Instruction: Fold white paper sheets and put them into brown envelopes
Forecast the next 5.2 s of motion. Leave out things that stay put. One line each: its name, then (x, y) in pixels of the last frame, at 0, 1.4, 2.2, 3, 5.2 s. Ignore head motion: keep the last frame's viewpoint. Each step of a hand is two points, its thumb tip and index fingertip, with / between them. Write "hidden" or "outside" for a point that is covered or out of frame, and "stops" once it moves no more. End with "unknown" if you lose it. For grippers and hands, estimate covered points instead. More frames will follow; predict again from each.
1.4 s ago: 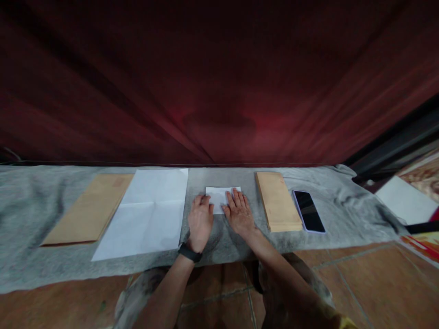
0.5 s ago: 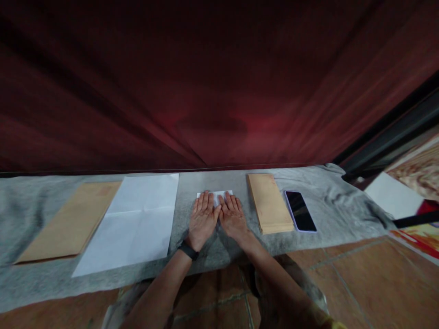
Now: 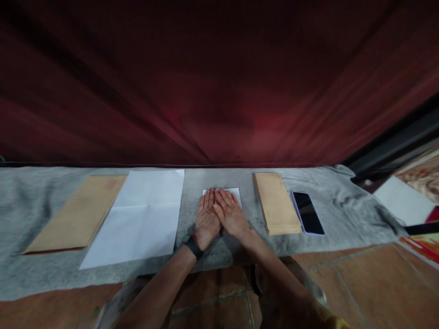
small folded white paper: (222, 202) (220, 204) (221, 203) (221, 202) (220, 214)
left hand: (217, 209)/(219, 194) (226, 221)/(221, 203) (216, 222)/(213, 203) (208, 220)/(218, 212) (203, 204)/(201, 188)
right hand: (217, 206)/(217, 193) (227, 207)/(232, 192) (221, 218)/(217, 204) (225, 220)/(224, 205) (222, 219)/(224, 203)

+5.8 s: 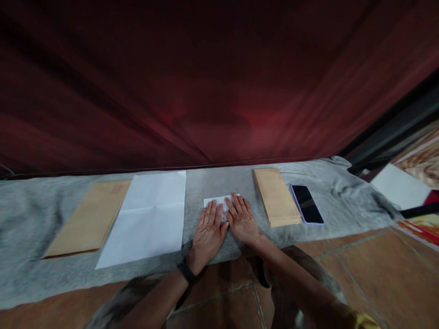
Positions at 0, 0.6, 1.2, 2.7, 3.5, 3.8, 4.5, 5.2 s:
left hand: (225, 224)/(222, 207) (215, 223)/(213, 205) (227, 220)/(224, 203) (219, 250)/(212, 228) (225, 221)/(222, 205) (226, 221)/(223, 205) (233, 227)/(228, 208) (239, 240)/(235, 216)
right hand: (228, 214)/(226, 200) (229, 214)/(235, 198) (235, 213)/(235, 199) (238, 217)/(241, 202) (234, 212)/(235, 199) (229, 214)/(228, 201) (232, 216)/(231, 202) (244, 217)/(241, 203)

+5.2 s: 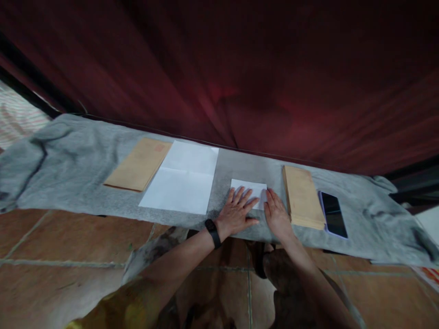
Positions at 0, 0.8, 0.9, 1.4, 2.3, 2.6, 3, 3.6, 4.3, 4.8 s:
small folded white paper: (248, 195) (250, 193) (250, 193) (250, 192) (248, 193) (247, 192) (249, 193) (254, 186) (257, 187) (250, 197)
left hand: (259, 222)/(258, 201) (244, 224)/(253, 207) (243, 224)/(253, 207) (237, 219)/(237, 205) (243, 200)/(241, 184) (239, 200)/(238, 184) (251, 221)/(255, 204) (255, 215)/(258, 196) (249, 187)/(248, 182) (237, 188)/(235, 183)
right hand: (266, 205)/(266, 191) (254, 221)/(256, 203) (254, 222)/(254, 205) (259, 224)/(263, 205) (254, 199)/(259, 186) (254, 200)/(261, 187) (258, 199)/(264, 187) (272, 192)/(267, 194) (277, 194)/(282, 180) (270, 199)/(267, 197)

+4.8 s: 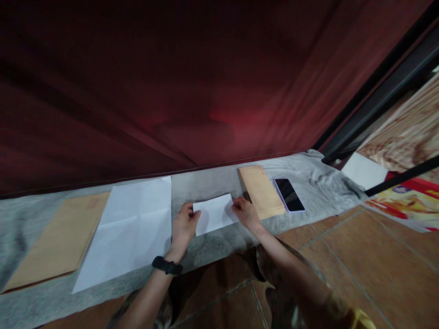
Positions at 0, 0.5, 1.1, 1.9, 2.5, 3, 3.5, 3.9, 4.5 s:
left hand: (199, 211)/(197, 207) (199, 212)/(196, 203) (212, 234)/(209, 216) (213, 221)/(204, 206) (208, 223)/(200, 208) (216, 245)/(212, 224) (220, 254)/(207, 232) (221, 257)/(208, 235) (216, 256)/(210, 234)
right hand: (234, 207)/(232, 206) (215, 220)/(212, 208) (216, 222)/(212, 209) (222, 217)/(225, 202) (221, 222)/(221, 206) (221, 222)/(221, 206) (220, 221)/(219, 207) (201, 234)/(196, 223) (202, 223)/(198, 210)

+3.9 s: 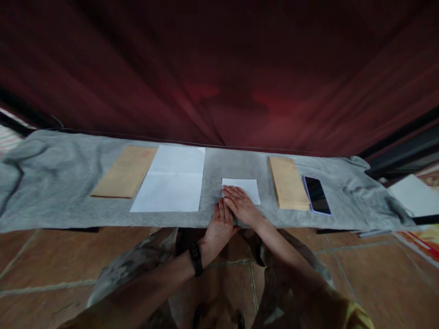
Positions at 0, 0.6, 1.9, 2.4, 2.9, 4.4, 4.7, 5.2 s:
left hand: (237, 227)/(230, 205) (233, 224)/(231, 205) (226, 198)/(226, 190) (232, 187)/(230, 181) (232, 187)/(231, 181) (246, 225)/(247, 206) (239, 228)/(240, 204) (242, 233)/(235, 205)
right hand: (225, 201)/(221, 192) (226, 194)/(224, 182) (242, 207)/(239, 195) (247, 198)/(241, 189) (255, 187)/(255, 188) (243, 202)/(242, 188) (248, 200)/(248, 187) (248, 202)/(250, 187)

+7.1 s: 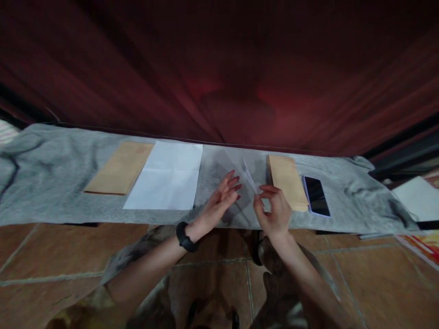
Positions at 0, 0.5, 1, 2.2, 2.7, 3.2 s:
small folded white paper: (251, 181) (237, 192) (235, 192) stops
left hand: (235, 193)/(235, 174) (226, 192)/(229, 185) (223, 189)/(224, 179) (236, 231)/(233, 202) (230, 221)/(230, 200) (223, 199)/(223, 183)
right hand: (257, 197)/(257, 198) (250, 193)/(248, 183) (235, 199)/(233, 188) (241, 200)/(240, 187) (231, 199)/(230, 186) (230, 199)/(231, 185)

